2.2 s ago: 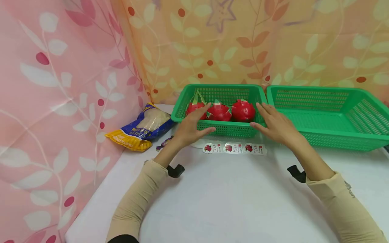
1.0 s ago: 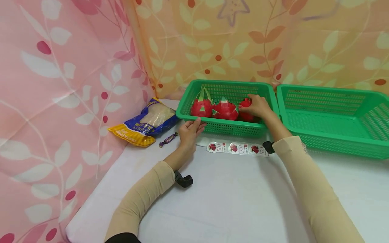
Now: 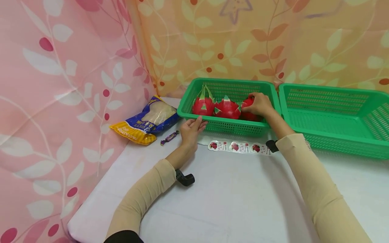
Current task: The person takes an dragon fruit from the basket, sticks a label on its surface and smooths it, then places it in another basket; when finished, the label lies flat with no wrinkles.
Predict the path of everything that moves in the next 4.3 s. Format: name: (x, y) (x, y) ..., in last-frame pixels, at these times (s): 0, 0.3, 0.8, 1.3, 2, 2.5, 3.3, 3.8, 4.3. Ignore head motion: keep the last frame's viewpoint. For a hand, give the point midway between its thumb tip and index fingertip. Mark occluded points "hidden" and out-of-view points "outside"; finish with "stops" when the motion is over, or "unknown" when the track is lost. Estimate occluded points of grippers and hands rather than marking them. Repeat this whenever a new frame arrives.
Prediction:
red dragon fruit: (250, 109) (248, 110) (251, 108) (258, 97) (268, 149) (254, 183) (252, 187) stops
left hand: (201, 117) (201, 118) (201, 118) (201, 118) (199, 117) (199, 117) (212, 130) (216, 140) (216, 142)
right hand: (246, 102) (245, 104) (248, 97) (259, 84) (266, 135) (248, 174) (252, 157) (235, 145) (235, 144)

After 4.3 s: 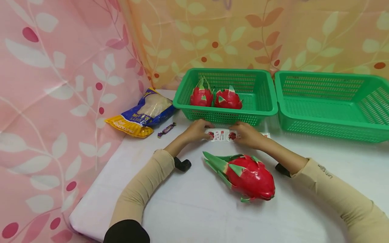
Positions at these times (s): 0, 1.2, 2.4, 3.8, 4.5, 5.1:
dragon fruit sticker label: (216, 135) (225, 135) (234, 127) (240, 128) (260, 166) (263, 176)
dragon fruit sticker label: (233, 136) hidden (244, 137) (242, 140) stops
left hand: (213, 134) (220, 125) (215, 128) (236, 122) (250, 161) (249, 174)
right hand: (232, 135) (227, 130) (236, 122) (242, 121) (268, 158) (267, 169)

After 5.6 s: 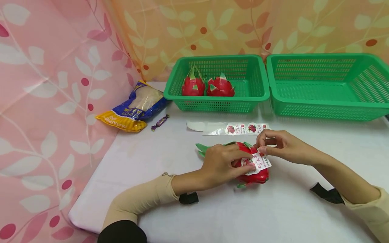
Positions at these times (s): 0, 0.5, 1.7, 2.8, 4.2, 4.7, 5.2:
red dragon fruit: (246, 164) (246, 163) (242, 164) (256, 143) hidden (352, 95) (357, 95)
dragon fruit sticker label: (257, 163) (254, 164) (248, 166) (267, 147) hidden (360, 94) (365, 95)
left hand: (253, 164) (247, 167) (197, 105) (191, 100) stops
right hand: (261, 152) (267, 162) (230, 153) (249, 131) unknown

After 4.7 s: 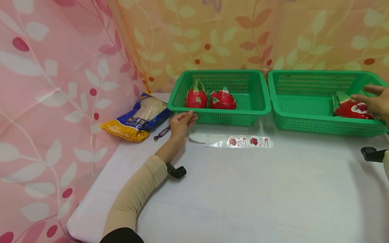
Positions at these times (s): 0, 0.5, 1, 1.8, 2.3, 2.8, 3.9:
red dragon fruit: (222, 101) (222, 101) (222, 101) (219, 100) (221, 100) (232, 100) (236, 93)
right hand: (366, 87) (308, 78) (259, 83) (217, 90) (220, 90) (231, 90) (236, 86)

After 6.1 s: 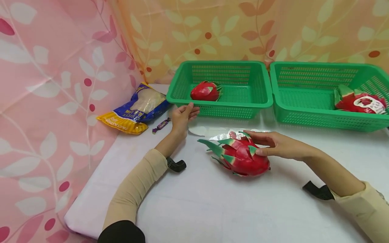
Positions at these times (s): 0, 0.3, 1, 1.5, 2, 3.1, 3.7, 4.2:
dragon fruit sticker label: (236, 135) (236, 135) (238, 135) (239, 135) (240, 129) (254, 115) (251, 122) (255, 132)
left hand: (194, 104) (210, 118) (227, 128) (227, 127) (228, 120) (224, 117) (246, 116) (247, 129)
right hand: (250, 141) (252, 129) (246, 132) (244, 131) (240, 125) (256, 110) (251, 115) (269, 130)

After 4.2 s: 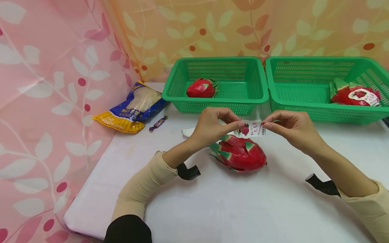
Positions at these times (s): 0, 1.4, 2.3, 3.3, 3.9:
dragon fruit sticker label: (251, 128) (257, 160) (251, 160) stops
left hand: (243, 125) (245, 159) (245, 163) (239, 161) (235, 160)
right hand: (265, 126) (263, 152) (262, 166) (264, 160) (246, 152)

